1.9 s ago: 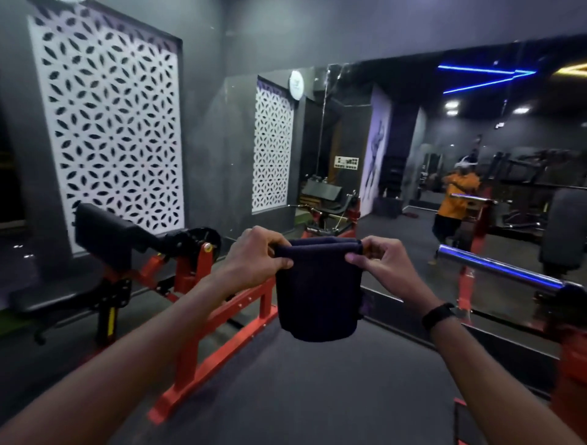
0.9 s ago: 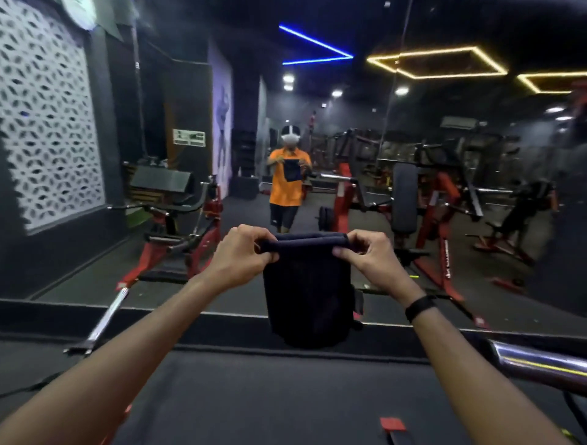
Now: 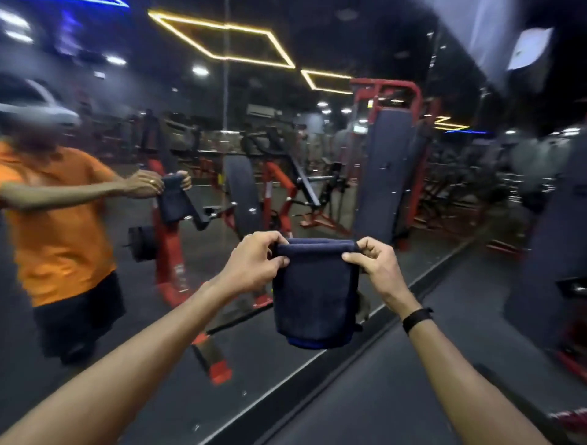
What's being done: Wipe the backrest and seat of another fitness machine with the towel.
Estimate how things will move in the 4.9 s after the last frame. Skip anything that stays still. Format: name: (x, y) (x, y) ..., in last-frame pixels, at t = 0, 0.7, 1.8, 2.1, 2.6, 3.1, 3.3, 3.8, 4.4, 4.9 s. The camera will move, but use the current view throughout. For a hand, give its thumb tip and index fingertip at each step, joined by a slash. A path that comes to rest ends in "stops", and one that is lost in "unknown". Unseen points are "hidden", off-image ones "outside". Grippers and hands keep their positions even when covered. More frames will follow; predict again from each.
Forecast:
dark navy towel with blue trim: (316, 292) (445, 246) outside outside outside outside outside outside outside outside
left hand: (286, 263)/(288, 256) (433, 225)/(434, 219) outside outside outside outside outside outside outside outside
right hand: (345, 258)/(351, 258) (476, 234)/(482, 234) outside outside outside outside outside outside outside outside

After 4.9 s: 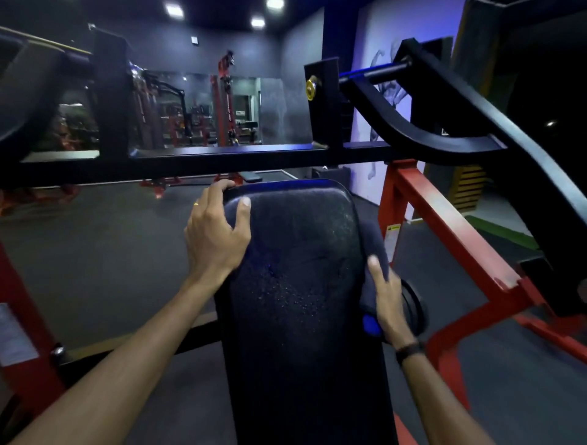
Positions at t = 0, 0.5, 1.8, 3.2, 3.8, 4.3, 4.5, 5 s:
dark navy towel with blue trim: (372, 275) (367, 269) (245, 290) (348, 332) (375, 327) (368, 303) (369, 329) (386, 393)
left hand: (245, 199)/(233, 183) (245, 200)/(235, 185) (134, 239)/(169, 232) (210, 244)/(212, 237) (215, 244)/(214, 238) (216, 245)/(216, 239) stops
right hand: (365, 257)/(363, 263) (362, 252)/(370, 234) (216, 307)/(202, 289) (328, 322)/(338, 301) (359, 318)/(378, 293) (356, 287)/(376, 260) (362, 301)/(375, 276) (373, 379)/(390, 349)

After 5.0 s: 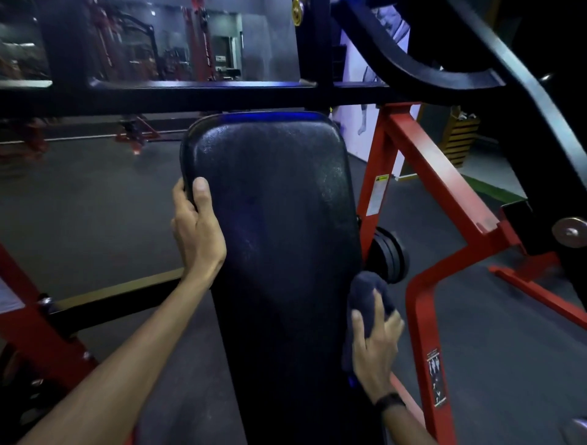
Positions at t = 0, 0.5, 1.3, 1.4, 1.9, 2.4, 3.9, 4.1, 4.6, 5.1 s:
dark navy towel with blue trim: (367, 321) (281, 284) (324, 197) (300, 128) (231, 146) (253, 333) (277, 158) (276, 255) (235, 206) (369, 304)
left hand: (193, 182)/(197, 179) (171, 189)/(200, 174) (174, 190)/(197, 173) (173, 187)/(192, 173) (162, 230)/(196, 224) (129, 269)/(172, 259) (186, 221)/(189, 205) (177, 225)/(198, 214) (204, 232)/(179, 214) (294, 276)/(298, 227)
right hand: (355, 310)/(373, 284) (256, 294)/(259, 259) (309, 159)/(329, 142) (260, 89)/(272, 86) (196, 141)/(191, 118) (214, 338)/(212, 329) (242, 121)/(256, 96) (248, 247)/(247, 219) (195, 200)/(195, 172) (360, 290)/(376, 268)

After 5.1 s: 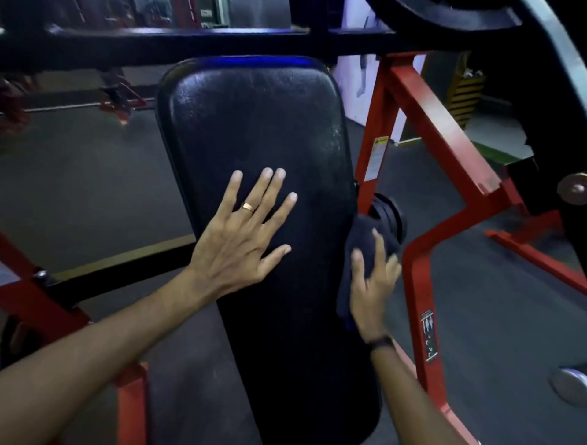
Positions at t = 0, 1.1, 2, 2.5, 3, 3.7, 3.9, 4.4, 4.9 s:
dark navy towel with blue trim: (365, 266) (353, 212) (337, 389) (289, 358) (275, 351) (278, 402) (345, 341) (257, 405) (265, 428)
left hand: (288, 240)/(290, 188) (307, 274)/(328, 226) (305, 273)/(327, 228) (303, 272)/(320, 221) (304, 275)/(322, 223) (303, 276)/(320, 222) (302, 271)/(318, 218) (285, 242)/(299, 204) (298, 296)/(324, 258)
right hand: (355, 252)/(373, 230) (359, 193)/(365, 177) (326, 376)/(342, 359) (273, 352)/(288, 330) (253, 344)/(272, 319) (262, 397)/(274, 367) (352, 314)/(372, 304) (233, 408)/(222, 375) (245, 421)/(243, 420)

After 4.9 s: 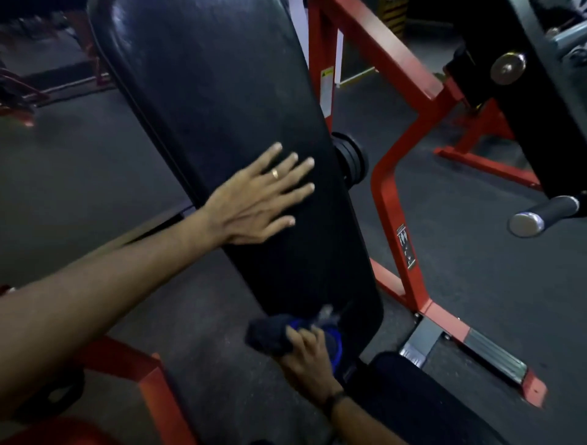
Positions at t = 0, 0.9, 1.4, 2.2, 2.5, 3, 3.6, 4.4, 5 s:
dark navy towel with blue trim: (295, 341) (328, 251) (337, 302) (355, 239) (382, 305) (383, 320) (380, 310) (345, 370) (311, 365)
left hand: (296, 215)/(311, 176) (320, 233)/(339, 188) (325, 240)/(345, 199) (329, 241)/(346, 201) (328, 243)/(346, 203) (331, 241)/(348, 201) (330, 243)/(347, 204) stops
right hand: (276, 342)/(275, 341) (322, 230)/(332, 221) (326, 296)/(330, 284) (361, 220)/(358, 217) (387, 283)/(378, 288) (377, 306)/(385, 306) (383, 297)/(391, 299) (349, 352)/(360, 346) (303, 367)/(300, 372)

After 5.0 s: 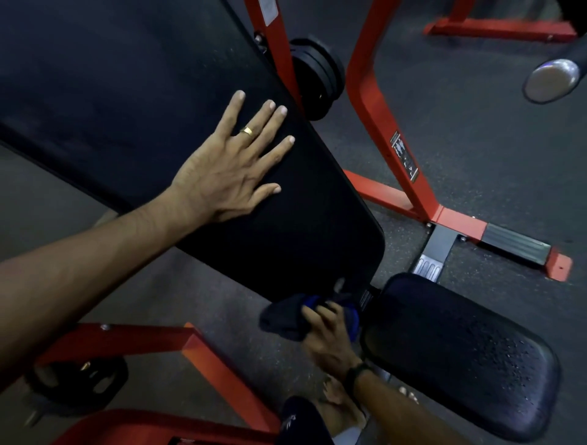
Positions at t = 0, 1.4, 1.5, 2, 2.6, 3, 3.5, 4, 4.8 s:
dark navy towel with blue trim: (309, 317) (376, 252) (370, 270) (375, 266) (377, 247) (345, 297) (319, 299) (285, 277) (263, 82)
left hand: (287, 185)/(299, 126) (285, 186)/(295, 127) (285, 188)/(296, 129) (284, 185)/(296, 126) (284, 185)/(294, 128) (288, 185)/(299, 127) (281, 164)/(296, 115) (137, 45)/outside outside
right hand: (301, 322)/(299, 328) (366, 240)/(390, 229) (364, 255)/(386, 248) (379, 241)/(387, 240) (387, 221)/(392, 229) (340, 282)/(357, 265) (310, 279)/(322, 257) (274, 277)/(271, 245) (224, 50)/(249, 20)

